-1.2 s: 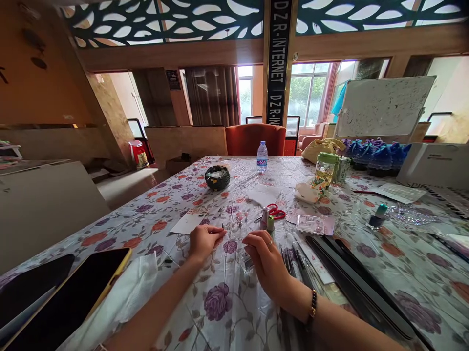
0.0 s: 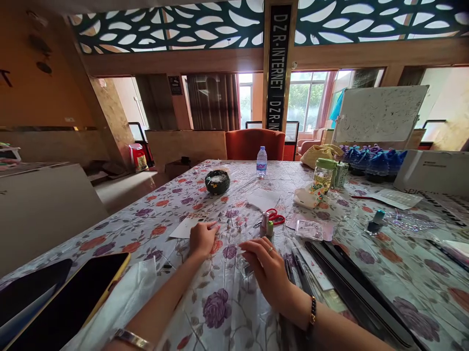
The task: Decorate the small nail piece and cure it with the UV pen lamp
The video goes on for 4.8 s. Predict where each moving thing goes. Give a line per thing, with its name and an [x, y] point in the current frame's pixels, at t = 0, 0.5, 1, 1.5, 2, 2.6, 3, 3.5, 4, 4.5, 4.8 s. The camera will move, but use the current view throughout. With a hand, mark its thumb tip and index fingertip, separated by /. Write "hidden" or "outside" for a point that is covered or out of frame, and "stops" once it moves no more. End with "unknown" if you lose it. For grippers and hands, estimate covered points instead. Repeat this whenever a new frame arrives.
small dark nail tip on a stand: hidden [219, 217] [220, 218] [232, 238] [235, 240] stops
left hand: [220, 225]/[216, 223] [224, 219]/[219, 220] [222, 219]/[220, 219] [230, 243]/[231, 242] [232, 246]/[234, 246] stops
right hand: [245, 254]/[237, 250] [246, 253]/[238, 248] [257, 245]/[252, 239] [263, 245]/[261, 238] [253, 247]/[251, 246] [252, 249]/[247, 247] [254, 249]/[248, 247] [255, 248]/[249, 245] stops

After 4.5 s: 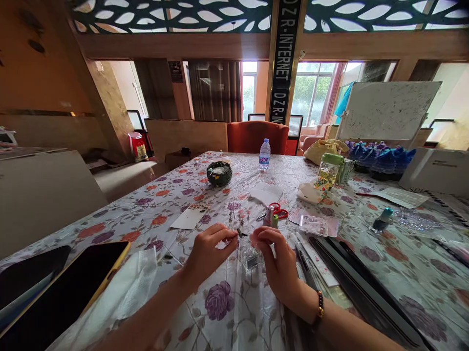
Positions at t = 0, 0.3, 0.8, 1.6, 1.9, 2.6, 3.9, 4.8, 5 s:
right hand: [263, 241]/[257, 239] [261, 242]/[256, 236] [268, 243]/[262, 238] [251, 246]/[242, 242] [256, 245]/[248, 241] [268, 241]/[264, 240] [261, 244]/[255, 243] [259, 248]/[252, 246] [262, 247]/[257, 244]

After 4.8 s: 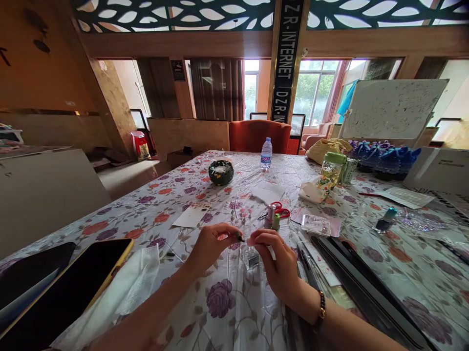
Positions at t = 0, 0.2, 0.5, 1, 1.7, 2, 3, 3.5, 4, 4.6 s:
small dark nail tip on a stand: [240, 238] [239, 236] [238, 236] [240, 237] [243, 234] [244, 235] [243, 233] [236, 226] [229, 223] [224, 223]
left hand: [241, 238]/[243, 236] [241, 238]/[242, 236] [241, 238]/[243, 237] [240, 240]/[243, 238] [241, 238]/[243, 236] [242, 237]/[244, 235] [241, 237]/[244, 235] [235, 232]/[236, 228] [231, 229]/[231, 227] [227, 227]/[228, 231]
right hand: [261, 246]/[254, 244] [264, 245]/[258, 243] [261, 246]/[255, 244] [261, 244]/[255, 242] [265, 244]/[258, 241] [262, 243]/[255, 242] [270, 242]/[262, 243] [255, 245]/[245, 242] [249, 247]/[238, 238] [254, 245]/[242, 232]

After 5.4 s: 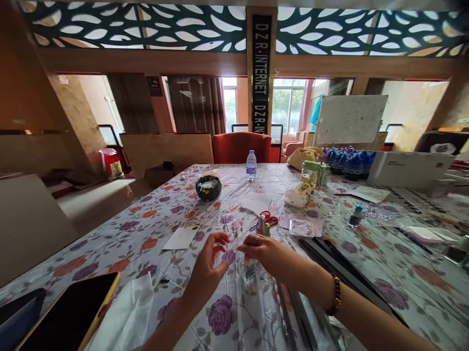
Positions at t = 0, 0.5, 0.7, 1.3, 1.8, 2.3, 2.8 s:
pink polish brush cap: hidden hidden hidden hidden hidden [245, 254] [258, 252]
left hand: [224, 260]/[229, 241] [252, 274]/[257, 265] [250, 276]/[257, 267] [239, 272]/[244, 276] [242, 273]/[251, 267] [246, 277]/[258, 263] [247, 273]/[254, 258]
right hand: [259, 254]/[238, 257] [243, 251]/[253, 254] [248, 257]/[248, 255] [238, 253]/[241, 255] [248, 260]/[246, 260] [240, 253]/[252, 255] [256, 243]/[266, 248]

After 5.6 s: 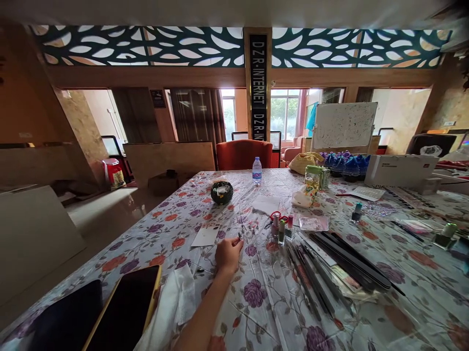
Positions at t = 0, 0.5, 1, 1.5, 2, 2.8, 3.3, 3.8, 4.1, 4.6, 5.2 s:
small dark nail tip on a stand: [239, 236] [241, 236] [253, 237] [252, 242] stops
white UV pen lamp: hidden hidden hidden [275, 237] [257, 221] [254, 223] [257, 216] [262, 224] [263, 227] [262, 223] [265, 223]
left hand: [243, 241]/[241, 238] [244, 241]/[242, 239] [255, 241]/[253, 240] [254, 244]/[254, 244] [253, 251]/[251, 250] [251, 255]/[248, 250] [253, 252]/[251, 250] [252, 252]/[251, 250] [253, 249]/[251, 248] [254, 250]/[251, 250] [253, 246]/[255, 249]

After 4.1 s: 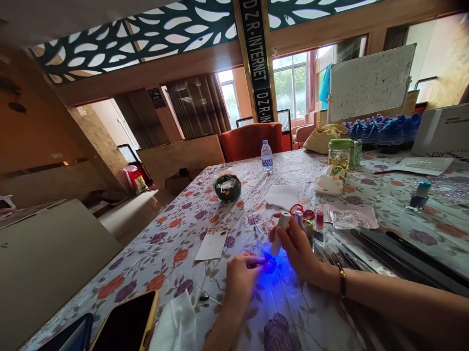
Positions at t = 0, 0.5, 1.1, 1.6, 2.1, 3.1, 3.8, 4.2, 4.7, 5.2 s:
small dark nail tip on a stand: [266, 259] [266, 257] [268, 257] [259, 248] [264, 249] [264, 253] [263, 255] stops
white UV pen lamp: [280, 234] [278, 229] [282, 230] [288, 224] [285, 226] [279, 236] stops
left hand: [271, 262]/[268, 259] [271, 264]/[268, 262] [269, 260]/[272, 262] [265, 252]/[263, 252] [266, 254]/[264, 252] [267, 259]/[265, 257] stops
right hand: [279, 229]/[274, 224] [278, 232]/[273, 225] [285, 228]/[279, 225] [293, 222]/[289, 219] [289, 223]/[287, 222] [275, 242]/[273, 227] [276, 242]/[275, 234] stops

